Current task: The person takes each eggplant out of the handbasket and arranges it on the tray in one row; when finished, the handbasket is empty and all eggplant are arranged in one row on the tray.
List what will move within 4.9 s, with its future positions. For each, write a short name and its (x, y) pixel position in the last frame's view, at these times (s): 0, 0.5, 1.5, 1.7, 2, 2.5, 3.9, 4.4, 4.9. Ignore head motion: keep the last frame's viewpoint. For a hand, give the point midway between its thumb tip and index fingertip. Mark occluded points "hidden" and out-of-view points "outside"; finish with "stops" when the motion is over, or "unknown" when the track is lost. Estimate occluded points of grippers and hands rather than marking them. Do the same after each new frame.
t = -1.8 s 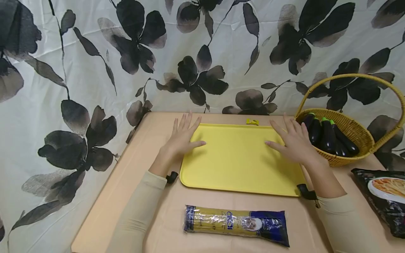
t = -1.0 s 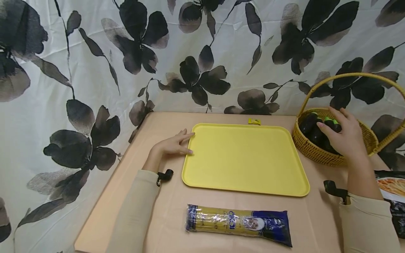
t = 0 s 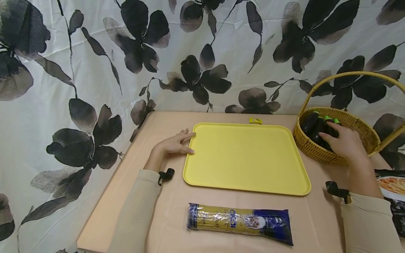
dark purple eggplant: (332, 132) (333, 126) (290, 129) (284, 128) (273, 127) (242, 127) (211, 142) (206, 146) (203, 149)
right hand: (327, 124) (330, 119) (285, 123) (280, 124) (269, 124) (237, 128) (205, 143) (200, 147) (197, 148)

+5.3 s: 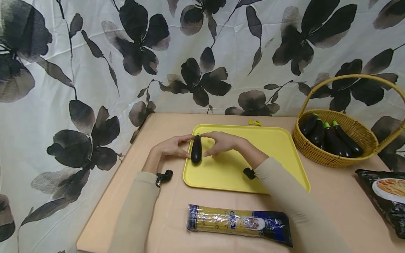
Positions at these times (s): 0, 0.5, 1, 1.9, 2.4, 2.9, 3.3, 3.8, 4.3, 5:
right hand: (200, 145) (225, 123) (258, 116) (291, 113) (304, 111) (312, 113) (314, 118) (315, 120) stops

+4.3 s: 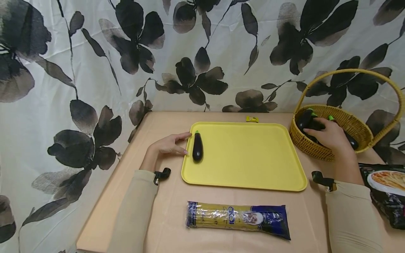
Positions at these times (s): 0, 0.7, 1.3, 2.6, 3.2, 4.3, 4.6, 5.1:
dark purple eggplant: (317, 126) (316, 126) (316, 120) (246, 120) (222, 133) (209, 146) stops
right hand: (312, 122) (311, 123) (313, 114) (244, 120) (218, 135) (202, 146) (200, 147) (199, 147)

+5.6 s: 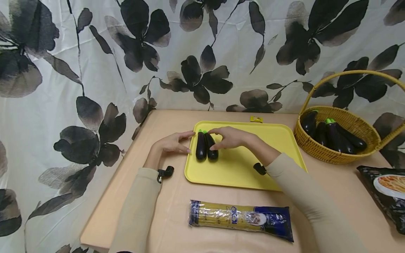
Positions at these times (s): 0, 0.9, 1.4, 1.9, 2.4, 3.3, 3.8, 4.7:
dark purple eggplant: (308, 122) (308, 122) (308, 122) (308, 122) (308, 122) (308, 121) (309, 119) (317, 111)
right hand: (208, 141) (273, 116) (297, 114) (309, 115) (315, 116) (311, 113) (309, 112) (319, 107)

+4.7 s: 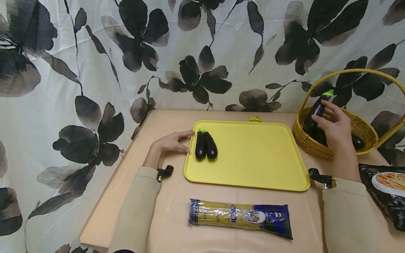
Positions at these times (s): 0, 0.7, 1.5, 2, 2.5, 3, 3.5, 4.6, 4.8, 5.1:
dark purple eggplant: (316, 112) (296, 110) (270, 120) (257, 127) (248, 134) (239, 142) (231, 147) (223, 148) (220, 147) (219, 147)
right hand: (318, 108) (296, 107) (268, 116) (255, 125) (245, 133) (236, 141) (227, 145) (219, 144) stops

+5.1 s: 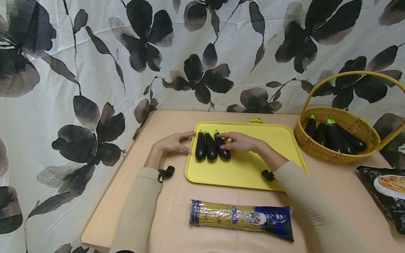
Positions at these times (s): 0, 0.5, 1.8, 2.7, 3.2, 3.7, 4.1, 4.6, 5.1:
right hand: (218, 143) (218, 143) (235, 132) (270, 117) (291, 112) (305, 114) (317, 116) (324, 120) (327, 122)

